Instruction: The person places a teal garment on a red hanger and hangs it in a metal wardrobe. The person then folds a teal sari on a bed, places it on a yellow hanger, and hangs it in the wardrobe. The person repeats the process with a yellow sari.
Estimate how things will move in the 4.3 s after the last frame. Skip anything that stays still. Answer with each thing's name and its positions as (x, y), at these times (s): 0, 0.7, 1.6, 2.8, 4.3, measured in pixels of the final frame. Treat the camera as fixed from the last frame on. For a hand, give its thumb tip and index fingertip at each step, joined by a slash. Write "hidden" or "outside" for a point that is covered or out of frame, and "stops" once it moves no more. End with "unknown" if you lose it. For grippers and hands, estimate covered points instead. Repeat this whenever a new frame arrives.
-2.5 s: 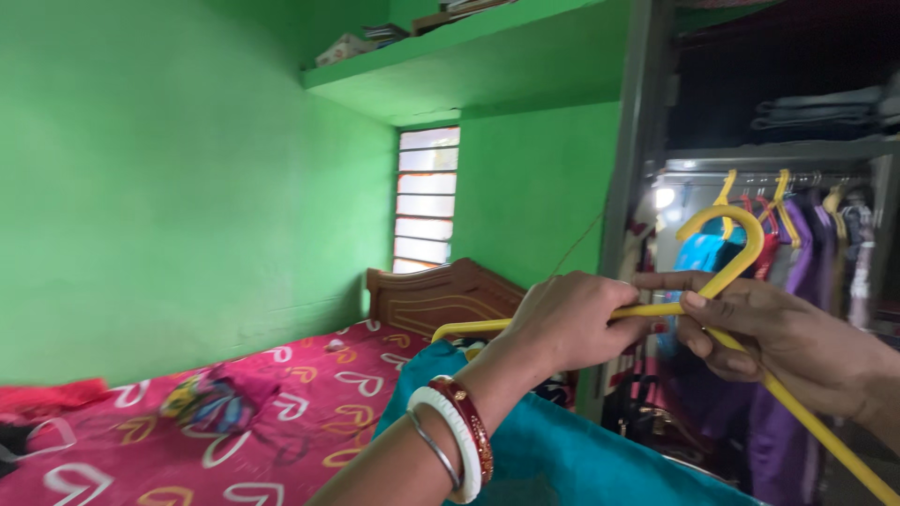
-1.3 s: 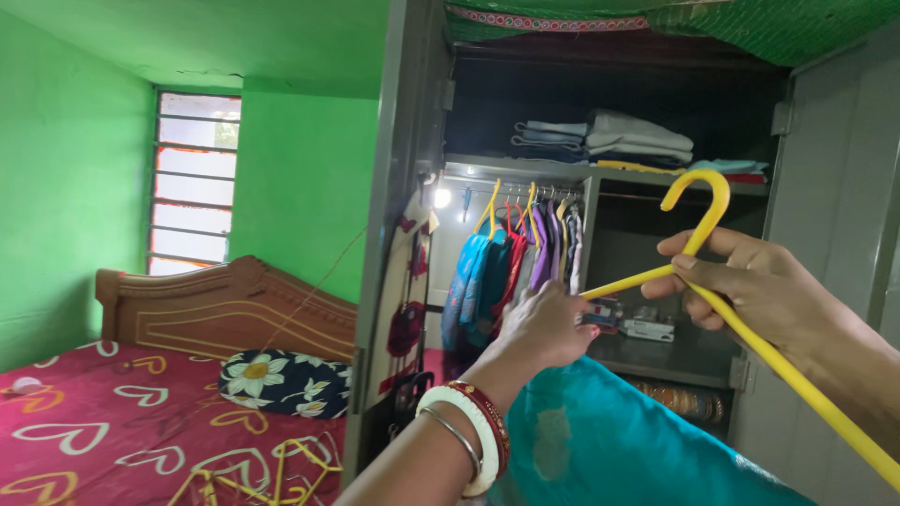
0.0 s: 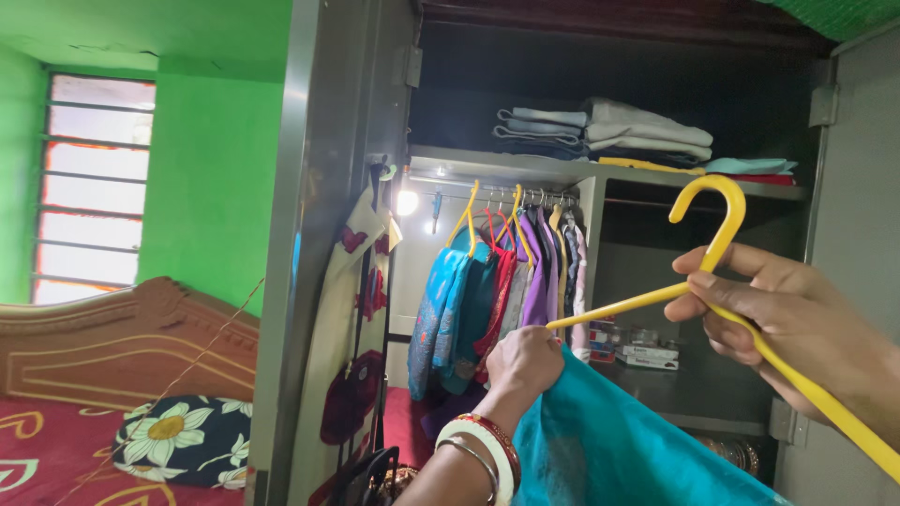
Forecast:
yellow plastic hanger: (706, 292) (650, 271) (653, 262) (647, 265) (588, 227)
teal sari with tassels: (633, 443) (599, 415) (609, 402) (638, 385) (602, 345)
left hand: (553, 341)/(549, 339) (554, 319)/(548, 317) (583, 322)/(575, 336) (654, 236)/(656, 256) (573, 193)/(621, 212)
right hand: (700, 279)/(684, 271) (639, 254)/(631, 249) (649, 245)/(634, 238) (644, 233)/(633, 225) (685, 302)/(636, 270)

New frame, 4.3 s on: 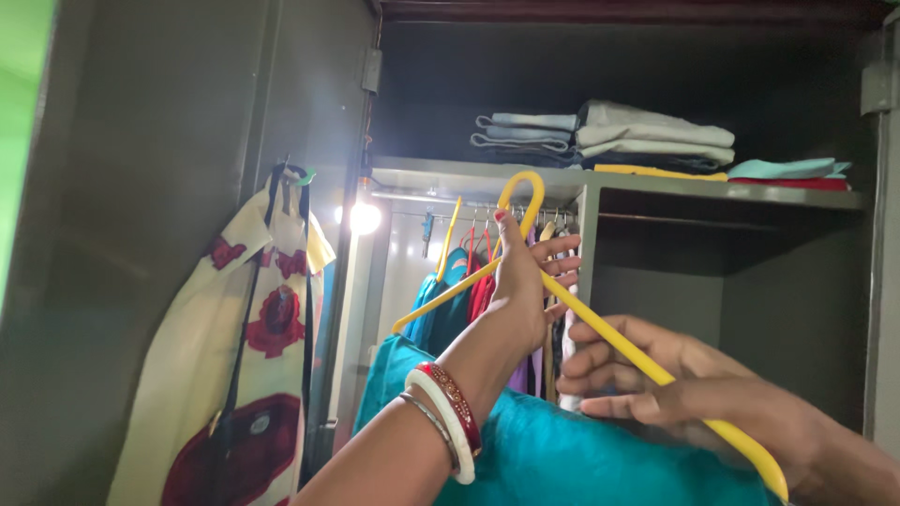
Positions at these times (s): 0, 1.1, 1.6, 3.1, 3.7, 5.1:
yellow plastic hanger: (527, 267) (447, 252) (442, 248) (419, 285) (420, 279) (442, 266)
teal sari with tassels: (541, 450) (441, 350) (441, 344) (401, 358) (407, 353) (430, 317)
teal patterned sari on yellow hanger: (429, 302) (429, 302) (429, 302) (429, 302) (443, 307) (459, 268)
left hand: (498, 219)/(579, 244) (455, 227)/(476, 256) (460, 233)/(463, 247) (427, 271)/(420, 266) (432, 248)/(420, 252) (449, 248)/(444, 246)
right hand: (635, 405)/(582, 336) (458, 289)/(450, 262) (452, 277)/(443, 257) (450, 272)/(432, 271) (432, 280)/(427, 258) (458, 226)/(455, 232)

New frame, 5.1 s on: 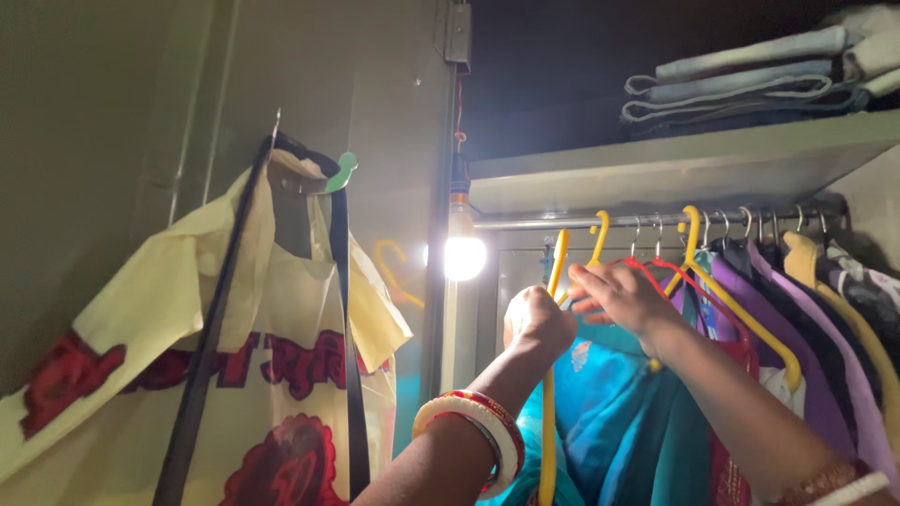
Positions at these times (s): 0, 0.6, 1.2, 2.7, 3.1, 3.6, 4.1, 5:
yellow plastic hanger: (551, 351) (543, 318) (559, 253) (530, 278) (523, 281) (510, 286) (511, 283) (515, 274)
teal sari with tassels: (532, 464) (528, 407) (533, 368) (502, 369) (488, 371) (481, 382) (480, 372) (486, 366)
teal patterned sari on yellow hanger: (605, 394) (582, 345) (582, 345) (582, 345) (582, 345) (582, 345) (556, 362) (519, 359)
teal garment on red hanger: (682, 422) (682, 422) (682, 422) (682, 422) (682, 422) (682, 422) (682, 422) (607, 370)
left hand: (564, 315)/(552, 310) (556, 310)/(542, 301) (584, 341)/(555, 257) (544, 365)/(535, 326) (535, 357)/(529, 330) (529, 361)/(515, 334) (552, 349)/(534, 334) (595, 328)/(553, 292)
right hand: (581, 271)/(572, 282) (534, 271)/(536, 270) (550, 215)/(554, 203) (528, 260)/(549, 217) (511, 291)/(517, 280) (507, 278)/(512, 273) (575, 267)/(591, 239) (615, 278)/(634, 281)

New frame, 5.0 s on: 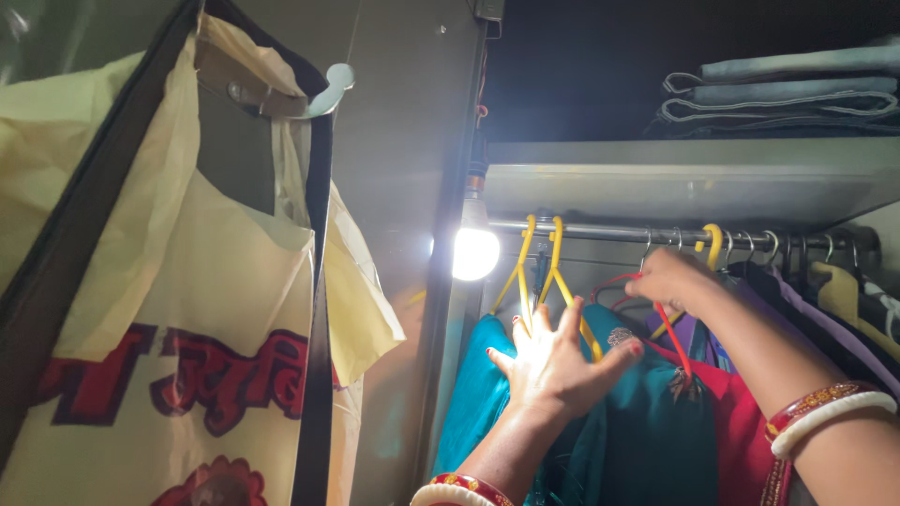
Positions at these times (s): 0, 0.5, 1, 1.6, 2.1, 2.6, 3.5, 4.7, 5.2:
teal patterned sari on yellow hanger: (570, 415) (576, 428) (557, 386) (555, 371) outside stops
teal garment on red hanger: (654, 415) (639, 422) (638, 439) (612, 437) (604, 450) (609, 450) (596, 443) outside outside
red garment on red hanger: (738, 422) (738, 422) (699, 423) (659, 424) (652, 439) (663, 439) (635, 451) hidden hidden
white floral garment on yellow hanger: (710, 281) (710, 281) (710, 281) (710, 281) (716, 438) (727, 431) (691, 447) stops
purple shirt on hanger: (717, 344) (717, 344) (717, 344) (717, 344) (797, 421) (810, 429) (733, 439) hidden hidden
left hand: (629, 353)/(572, 303) (639, 364)/(574, 307) (663, 369)/(639, 339) (667, 353)/(627, 358) (654, 361)/(631, 373) (655, 365)/(632, 378) (647, 368)/(621, 379) outside/(681, 438) unknown
right hand: (634, 292)/(655, 296) (617, 280)/(617, 288) (659, 288)/(659, 287) (729, 278)/(747, 276) (728, 293)/(716, 286) (704, 310)/(703, 308) (685, 296)/(700, 282) (812, 455)/(811, 408) outside

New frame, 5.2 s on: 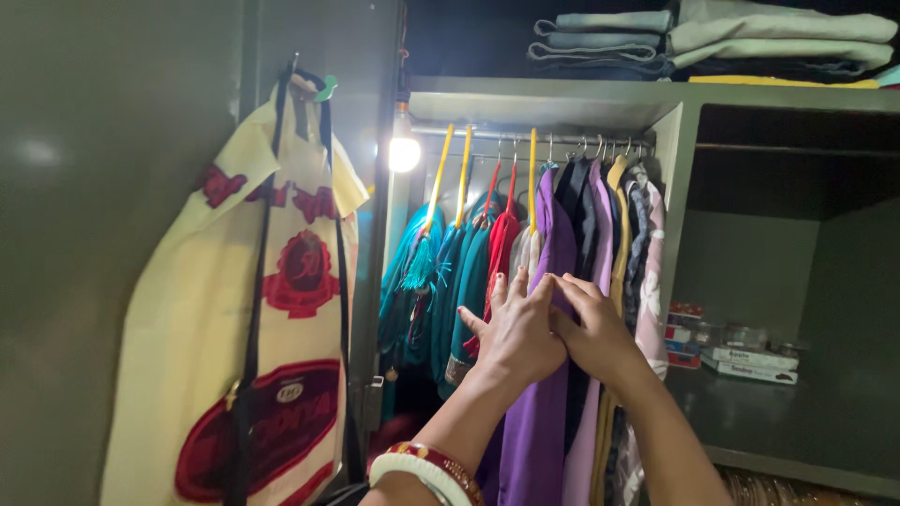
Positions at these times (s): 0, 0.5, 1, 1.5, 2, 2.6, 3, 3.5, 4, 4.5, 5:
left hand: (550, 335)/(546, 275) (543, 450)/(546, 339) outside/(462, 502) unknown
right hand: (548, 307)/(553, 273) (551, 396)/(562, 336) outside/(508, 483) outside unknown

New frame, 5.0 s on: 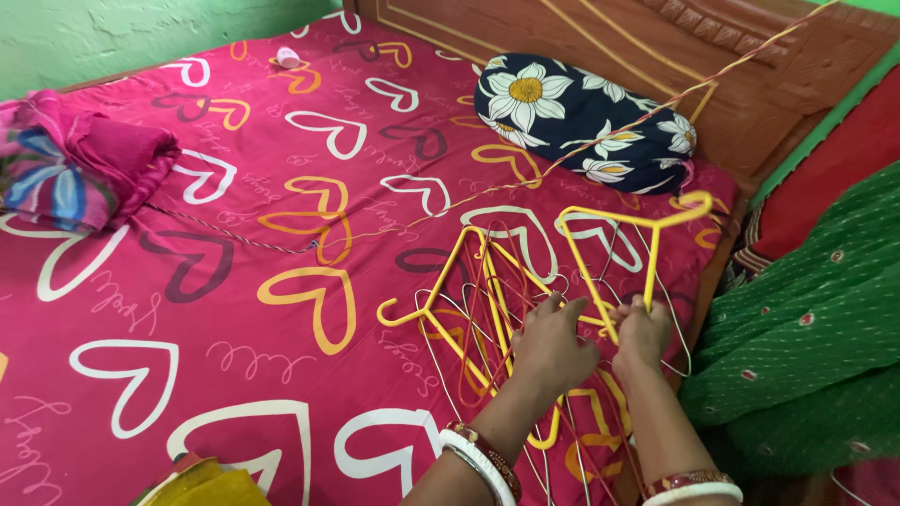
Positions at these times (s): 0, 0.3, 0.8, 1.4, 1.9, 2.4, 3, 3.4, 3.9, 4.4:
yellow plastic hanger: (626, 253) (647, 249) (709, 353) outside hidden hidden hidden hidden outside outside
left hand: (592, 349)/(581, 298) (618, 329)/(591, 256) (709, 363)/(617, 237) outside/(836, 345) unknown
right hand: (638, 297)/(632, 298) (684, 287)/(681, 274) (809, 426)/(794, 348) unknown

